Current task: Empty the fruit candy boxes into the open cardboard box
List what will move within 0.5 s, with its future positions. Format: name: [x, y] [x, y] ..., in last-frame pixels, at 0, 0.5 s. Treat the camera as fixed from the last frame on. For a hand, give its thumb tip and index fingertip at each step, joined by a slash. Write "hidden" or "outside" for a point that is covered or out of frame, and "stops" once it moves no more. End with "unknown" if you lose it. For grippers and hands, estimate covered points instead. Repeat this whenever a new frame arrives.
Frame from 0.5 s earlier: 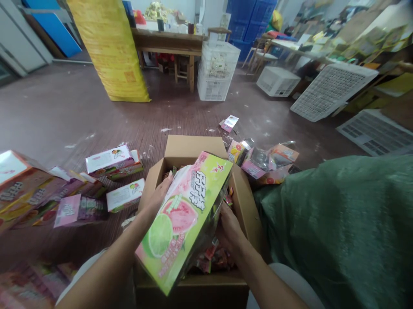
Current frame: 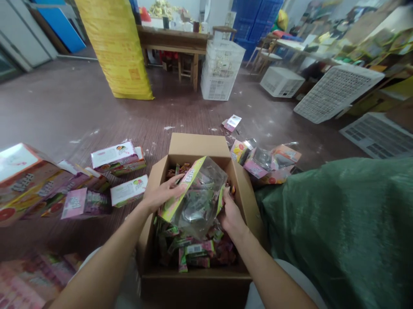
green and pink guava candy box: [196, 197] [180, 199]
left hand: [184, 181]/[186, 177] [171, 180]/[175, 173]
right hand: [226, 187]/[217, 189] [201, 201]/[198, 202]

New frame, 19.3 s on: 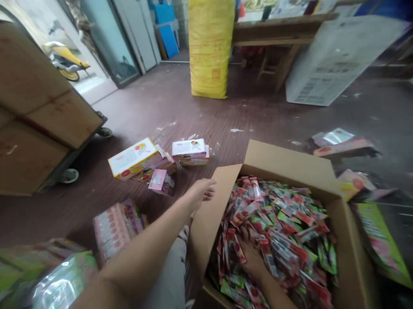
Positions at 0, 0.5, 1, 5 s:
purple passion fruit candy box: [161, 182] [163, 181] [212, 176] [296, 241]
left hand: [218, 177]/[215, 184] [169, 188]/[156, 183] [205, 180]/[190, 157] [255, 196]/[257, 194]
right hand: [238, 249]/[232, 233] [235, 244]/[231, 234] [254, 262]/[251, 249] [355, 254]/[345, 252]

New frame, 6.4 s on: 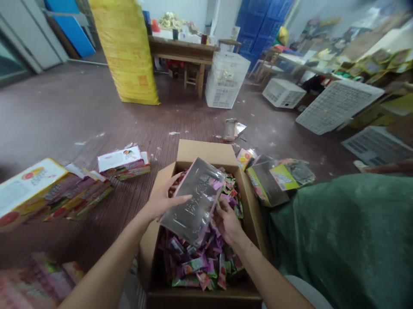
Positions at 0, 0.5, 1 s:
purple passion fruit candy box: [193, 201] [192, 210] [168, 186]
left hand: [189, 195]/[183, 173] [177, 201]/[186, 193] [162, 187]/[161, 169]
right hand: [214, 205]/[215, 198] [194, 184]/[203, 168] [188, 215]/[186, 215]

